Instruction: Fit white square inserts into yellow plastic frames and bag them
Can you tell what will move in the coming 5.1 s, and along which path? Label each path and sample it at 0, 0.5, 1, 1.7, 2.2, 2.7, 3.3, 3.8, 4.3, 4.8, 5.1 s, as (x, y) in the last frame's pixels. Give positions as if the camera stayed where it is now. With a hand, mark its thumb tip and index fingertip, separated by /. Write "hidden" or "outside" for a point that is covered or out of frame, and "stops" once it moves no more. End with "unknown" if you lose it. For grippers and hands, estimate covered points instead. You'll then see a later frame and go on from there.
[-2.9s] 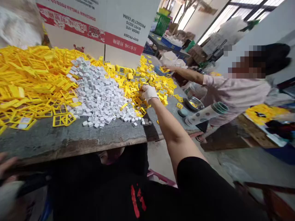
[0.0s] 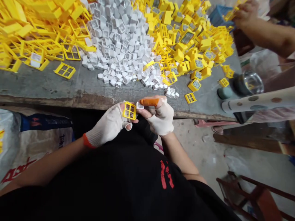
yellow four-pane frame: (130, 110) (128, 110) (125, 109) (125, 108) (126, 110) (123, 110) (121, 113) (105, 112) (119, 124) (125, 126) (122, 117)
white square insert: (140, 106) (130, 107) (127, 106) (127, 105) (129, 107) (126, 106) (125, 109) (109, 109) (119, 115) (128, 121) (125, 116)
white square insert: hidden hidden hidden (143, 97) (125, 113) (121, 113) (120, 116) (104, 115) (119, 129) (124, 131) (117, 119)
white square insert: hidden hidden hidden hidden hidden (145, 95) (125, 115) (110, 115) (124, 124) (130, 128) (122, 122)
white square insert: hidden hidden hidden hidden hidden hidden hidden hidden hidden (122, 123) (121, 113)
left hand: (129, 100)/(131, 107) (128, 103)/(126, 104) (126, 102)/(124, 104) (123, 101)/(125, 99) (123, 103)/(124, 102) (120, 101)/(122, 101) (119, 105)/(120, 104) (101, 104)/(106, 102) (119, 112)/(125, 120) (127, 113)/(133, 124) (123, 108)/(128, 112)
right hand: (138, 108)/(136, 105) (149, 102)/(143, 97) (152, 93)/(149, 92) (141, 98)/(144, 96) (133, 114)/(129, 108) (140, 96)/(142, 92) (126, 122)/(123, 117) (120, 85)/(120, 85) (115, 116)/(121, 121) (131, 114)/(127, 113) (156, 91)/(151, 90)

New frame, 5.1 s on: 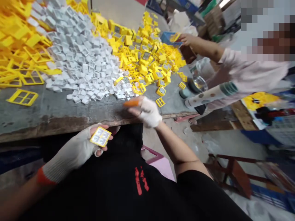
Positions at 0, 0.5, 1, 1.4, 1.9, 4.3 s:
yellow four-pane frame: (100, 136) (96, 134) (96, 131) (97, 127) (98, 130) hidden
yellow four-pane frame: (160, 102) (160, 102) (160, 102) (160, 102) (160, 102) (118, 125)
yellow box housing: hidden (150, 78) (115, 109) (106, 121) (106, 127) hidden
white square insert: (105, 134) (99, 131) (98, 128) hidden hidden hidden
white square insert: (102, 141) (98, 138) (98, 136) hidden hidden hidden
white square insert: (99, 131) (93, 131) (93, 127) hidden hidden hidden
left hand: (101, 126)/(107, 128) (92, 127)/(99, 128) (89, 124)/(94, 124) (90, 122)/(96, 116) (97, 123)/(100, 116) unknown
right hand: (129, 104)/(125, 103) (152, 78)/(151, 76) (115, 107)/(106, 101) (105, 133)/(100, 112) (107, 136)/(100, 119) (118, 133)/(121, 113)

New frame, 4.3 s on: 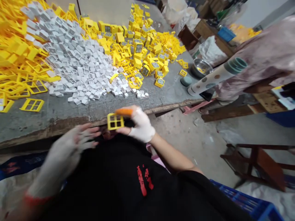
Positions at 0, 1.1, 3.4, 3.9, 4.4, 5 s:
yellow four-pane frame: (116, 121) (119, 123) (109, 124) (110, 124) (108, 122) (104, 119)
white square insert: hidden (123, 121) (110, 121) (110, 120) (109, 119) (107, 116)
white square insert: hidden hidden hidden hidden (124, 109) (130, 104)
right hand: (116, 128)/(118, 109) (119, 120)/(122, 122) unknown

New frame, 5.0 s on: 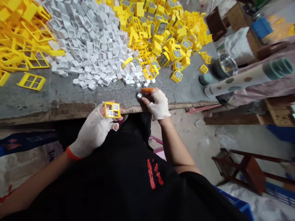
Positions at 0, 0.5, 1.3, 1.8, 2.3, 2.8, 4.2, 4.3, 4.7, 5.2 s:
yellow four-pane frame: (112, 110) (110, 111) (111, 117) (107, 114) (113, 117) (119, 126) (114, 118) (114, 117) (113, 118) (101, 117)
yellow box housing: (177, 76) (177, 76) (177, 76) (177, 76) (177, 76) (177, 76) hidden hidden (136, 99) (131, 93)
white square insert: (116, 107) (113, 108) (111, 109) (110, 110) (117, 115) hidden (118, 114) (118, 115) (117, 116) (105, 114)
white square insert: (109, 113) (107, 114) (108, 120) (104, 117) (109, 119) hidden (110, 120) (110, 120) (109, 121) (98, 119)
white square insert: (139, 96) (134, 96) (115, 120) (111, 117) (115, 121) hidden (116, 122) (117, 121) (115, 122) (105, 121)
white square insert: hidden hidden hidden hidden (132, 103) (116, 122) (111, 113) (112, 113) (110, 114) (99, 113)
left hand: (111, 105)/(112, 105) (109, 109)/(111, 105) (109, 112)/(112, 111) (104, 109)/(108, 109) (107, 111)/(114, 112) (114, 117)/(119, 122) (116, 117)/(118, 112) (116, 116)/(117, 112) (112, 115)/(115, 112) (96, 111)/(103, 111)
right hand: (141, 98)/(139, 93) (140, 92)/(137, 87) (115, 128)/(112, 123) (138, 91)/(136, 86) (126, 107)/(126, 103) (120, 124)/(115, 117) unknown

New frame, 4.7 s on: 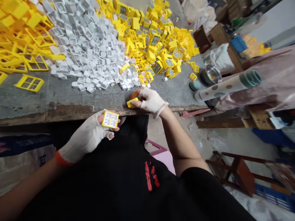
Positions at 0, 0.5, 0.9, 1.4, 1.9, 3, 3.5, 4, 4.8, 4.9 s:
yellow four-pane frame: (111, 120) (100, 118) (100, 116) (102, 115) (100, 121) hidden hidden hidden hidden hidden
yellow four-pane frame: (29, 83) (29, 83) (29, 83) (29, 83) (29, 83) (29, 83) (35, 90) (66, 141) (85, 133) (89, 135)
yellow box housing: (133, 103) (127, 97) (120, 100) (103, 115) (101, 121) hidden hidden hidden hidden hidden
white square insert: (114, 117) (103, 115) (103, 113) hidden hidden hidden hidden hidden hidden hidden
white square insert: (106, 122) (96, 121) (96, 119) hidden hidden hidden hidden hidden hidden hidden
white square insert: (112, 123) (103, 122) (103, 120) hidden hidden hidden hidden hidden hidden hidden
white square insert: (108, 115) (97, 114) (97, 112) hidden hidden hidden hidden hidden hidden hidden
white square insert: hidden hidden hidden hidden hidden hidden hidden hidden (107, 110) (93, 123)
left hand: (110, 116)/(113, 114) (95, 112)/(102, 112) (94, 110)/(101, 110) (101, 112)/(106, 106) (105, 120)/(106, 109) unknown
right hand: (129, 104)/(130, 99) (129, 103)/(124, 92) (121, 106)/(120, 92) (106, 126)/(101, 106) (105, 132)/(99, 115) unknown

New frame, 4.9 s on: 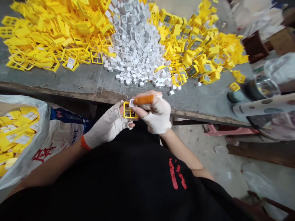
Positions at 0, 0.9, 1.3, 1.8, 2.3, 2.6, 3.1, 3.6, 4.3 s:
yellow four-pane frame: (130, 110) (131, 106) (124, 94) (124, 93) (144, 100) (150, 92) (146, 93) (150, 96) (141, 94)
white square insert: (132, 103) (132, 104) (121, 93) (122, 93) (143, 99) (145, 91) (142, 92) (147, 95) (138, 93)
white square insert: hidden hidden (143, 85) (134, 98) (143, 95) (149, 93) (146, 94) (152, 95) (143, 94)
white square insert: (171, 93) (171, 93) (171, 93) (171, 93) (171, 93) (171, 93) (169, 96) (158, 101) (139, 97)
left hand: (126, 107)/(130, 104) (131, 105)/(132, 103) (122, 90)/(123, 93) (124, 90)/(124, 93) (144, 96)/(144, 102) (148, 88)/(146, 94) (147, 88)/(142, 93) (152, 93)/(147, 95) (142, 90)/(137, 94)
right hand: (132, 107)/(132, 104) (130, 111)/(128, 111) (144, 87)/(145, 85) (129, 99)/(133, 97) (146, 112)/(137, 111) (172, 95)/(172, 91) (167, 100)/(168, 93) (157, 102)/(155, 100) (159, 85)/(159, 87)

